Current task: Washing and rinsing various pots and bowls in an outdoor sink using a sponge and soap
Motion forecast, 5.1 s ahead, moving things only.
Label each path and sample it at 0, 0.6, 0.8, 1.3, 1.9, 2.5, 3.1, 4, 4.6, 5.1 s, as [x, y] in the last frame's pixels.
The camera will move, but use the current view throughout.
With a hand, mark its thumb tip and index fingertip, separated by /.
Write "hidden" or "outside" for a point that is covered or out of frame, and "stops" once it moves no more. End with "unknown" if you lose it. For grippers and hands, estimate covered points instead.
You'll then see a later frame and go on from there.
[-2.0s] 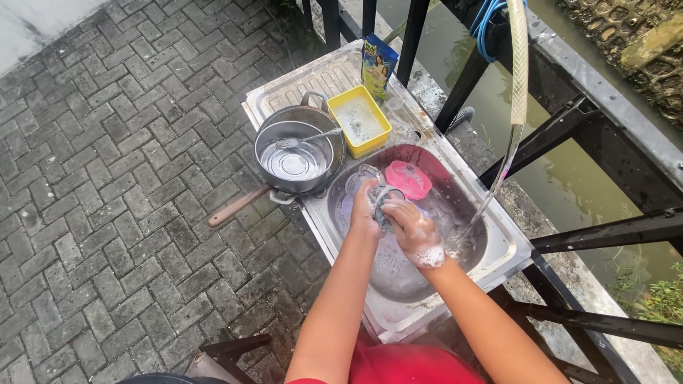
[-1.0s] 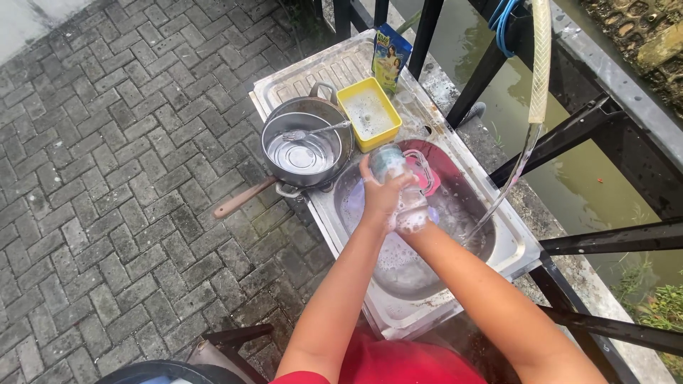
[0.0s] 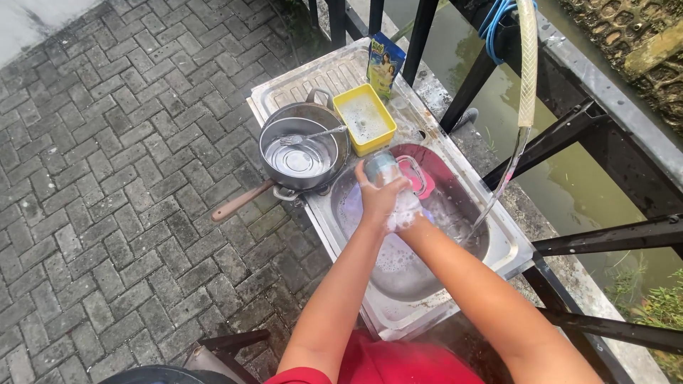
clear glass mug: [390, 181] [380, 196] [391, 206] [407, 225] [414, 236] [425, 240] [424, 220] [438, 242] hidden hidden
blue-green mesh sponge: [380, 166] [441, 213] [426, 210] [415, 212] [434, 196] [432, 191] [426, 209] [446, 241] [417, 183] [429, 183]
metal fork: [312, 135] [312, 135] [312, 135] [312, 135] [312, 135] [312, 135] [312, 135] [312, 135] [321, 136] [439, 185]
left hand: [413, 189]/[368, 163] [375, 192]/[375, 185] [380, 205]/[391, 200] [400, 201]/[412, 205] [396, 217]/[413, 213] [420, 228]/[424, 219] [400, 210]/[404, 199] [320, 144]/[320, 144] [324, 139]/[326, 138] [429, 200]/[428, 207]
right hand: [363, 204]/[368, 187] [442, 201]/[435, 193] [442, 202]/[437, 194] [395, 215]/[404, 220] [413, 201]/[424, 187] [410, 202]/[420, 187] [407, 231]/[429, 200] [432, 234]/[445, 216] [414, 163]/[418, 165] [419, 180]/[432, 171]

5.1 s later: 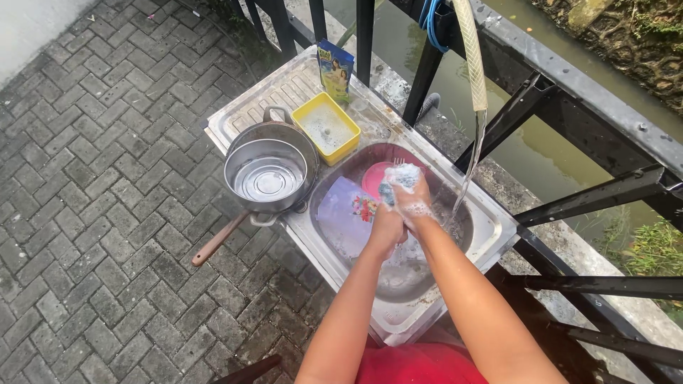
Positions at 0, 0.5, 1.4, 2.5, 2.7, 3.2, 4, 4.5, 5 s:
blue-green mesh sponge: [398, 181] [407, 182] [418, 156] [405, 186] [395, 196] [407, 184] [387, 193] [399, 141] [335, 125]
metal fork: [396, 192] [408, 203] [409, 201] [392, 218] [393, 232] [401, 212] [382, 209] [414, 242] hidden
left hand: [400, 199]/[401, 206] [405, 211]/[406, 209] [404, 226]/[407, 222] [391, 219]/[400, 216] [397, 219]/[401, 221] [394, 211]/[394, 214] [385, 215]/[391, 212] [413, 220]/[415, 229] [292, 194]/[284, 186]
right hand: [388, 181]/[399, 169] [394, 183]/[416, 185] [407, 161]/[423, 156] [397, 177]/[405, 178] [387, 203]/[397, 190] [395, 192]/[411, 183] [375, 199]/[390, 185] [388, 151]/[405, 135] [340, 131]/[335, 115]

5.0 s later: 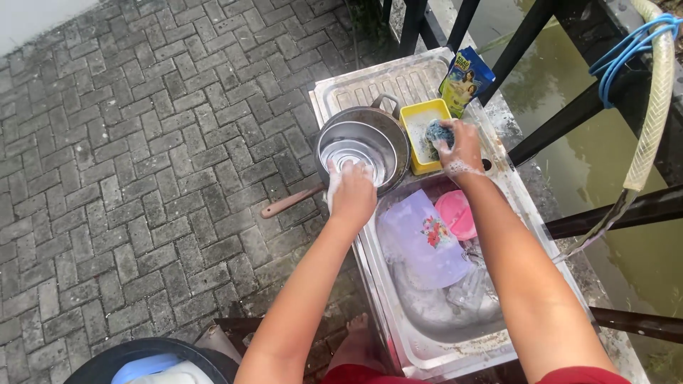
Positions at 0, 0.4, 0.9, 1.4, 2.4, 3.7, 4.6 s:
blue-green mesh sponge: [439, 135] [446, 131] [501, 169] [450, 231] [526, 218] [436, 240] [481, 217]
shiny steel pot: [356, 157] [360, 149] [469, 219] [468, 232] [476, 230] [505, 247] [500, 254]
left hand: [375, 187]/[369, 175] [379, 171]/[378, 174] [435, 194]/[444, 205] [423, 207]/[426, 211] [419, 197]/[430, 206] [455, 226]/[440, 198] [434, 250]/[441, 211]
right hand: [441, 144]/[443, 126] [454, 128]/[459, 117] [486, 162]/[497, 150] [442, 222]/[451, 212] [525, 203]/[526, 197] [423, 257]/[426, 250] [458, 243]/[460, 236]

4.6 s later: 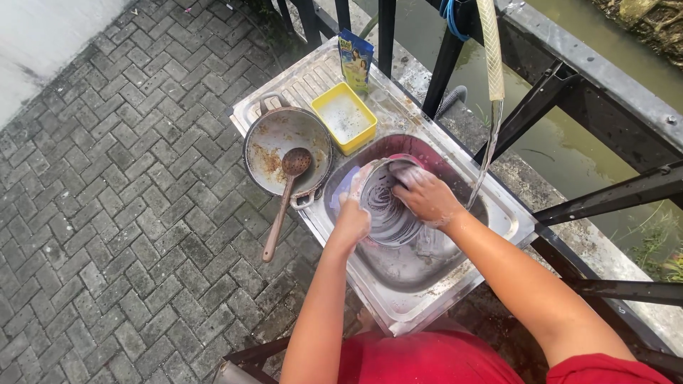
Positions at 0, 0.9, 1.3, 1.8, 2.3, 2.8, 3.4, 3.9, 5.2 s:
blue-green mesh sponge: [406, 176] [392, 204] [393, 199] [400, 184] [378, 179] [344, 107] [338, 119] stops
shiny steel pot: [391, 201] [403, 179] [406, 179] [415, 193] [426, 198] stops
slotted ladle with wooden handle: [284, 201] [284, 201] [284, 201] [284, 201] [286, 206] [282, 193] [287, 203] [330, 206] [371, 219]
gray steel wool scourer: hidden hidden hidden hidden hidden hidden hidden [341, 151] [424, 158]
left hand: [361, 220]/[359, 183] [381, 217]/[366, 180] [402, 215]/[384, 182] [374, 209]/[363, 184] [300, 199]/[284, 185] [286, 187]/[278, 180] [292, 192]/[303, 196] [341, 182]/[347, 182] [378, 209]/[381, 214]
right hand: [396, 207]/[395, 199] [390, 172]/[379, 178] [405, 154]/[390, 165] [388, 196]/[397, 176] [370, 171]/[385, 156] [334, 96]/[357, 87] [344, 130]/[345, 122] [343, 158]/[339, 131] [437, 132]/[428, 141]

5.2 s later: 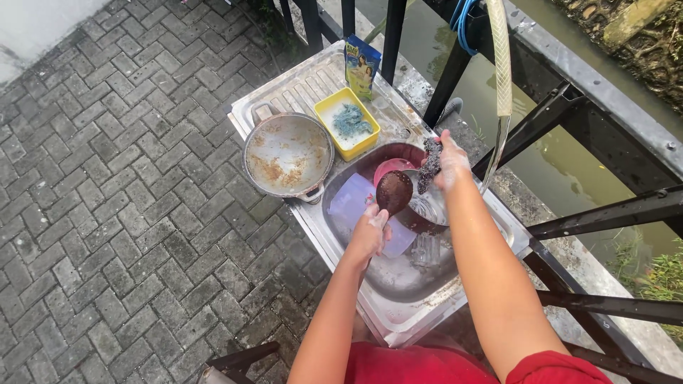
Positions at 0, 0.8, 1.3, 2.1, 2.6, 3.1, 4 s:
slotted ladle with wooden handle: [379, 222] [401, 221] [397, 220] [390, 209] [395, 208] [399, 199] [378, 240]
gray steel wool scourer: [430, 163] [412, 171] [406, 178] [404, 187] [403, 172] [412, 176] [394, 198]
left hand: [385, 212]/[387, 217] [406, 211]/[404, 225] [402, 218]/[401, 227] [392, 200]/[398, 208] [402, 208]/[399, 221] [399, 195]/[400, 208] [397, 217]/[394, 197]
right hand: [445, 138]/[435, 147] [401, 173]/[411, 179] [393, 178]/[402, 180] [393, 167]/[402, 170] [390, 164]/[392, 165] [433, 157]/[423, 158] [391, 190]/[390, 180]

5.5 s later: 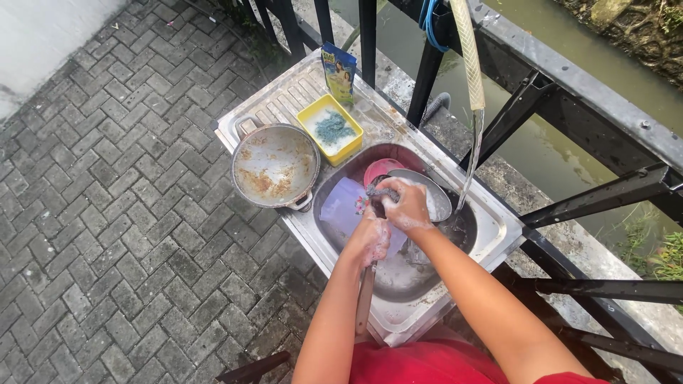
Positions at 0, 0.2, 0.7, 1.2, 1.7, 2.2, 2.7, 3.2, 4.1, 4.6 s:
slotted ladle with wooden handle: [370, 251] [367, 250] [376, 247] [369, 244] [373, 250] [378, 240] [377, 223] [373, 245] [382, 257] [365, 251]
gray steel wool scourer: [383, 193] [381, 200] [390, 183] [387, 202] [390, 184] [398, 160] [395, 191] [399, 188] [393, 188] [385, 199]
left hand: [375, 199]/[374, 224] [384, 216]/[383, 209] [375, 202]/[378, 208] [368, 195]/[371, 217] [376, 200]/[380, 214] [383, 212]/[379, 201] [386, 224]/[378, 202] [366, 191]/[386, 210] [371, 200]/[397, 217] [365, 193]/[388, 216]
right hand: [385, 192]/[379, 185] [382, 198]/[379, 190] [386, 193]/[384, 184] [387, 199]/[385, 191] [386, 192]/[384, 185] [394, 170]/[395, 163] [391, 207]/[402, 172] [385, 201]/[412, 168] [383, 192]/[387, 181] [382, 196]/[384, 184]

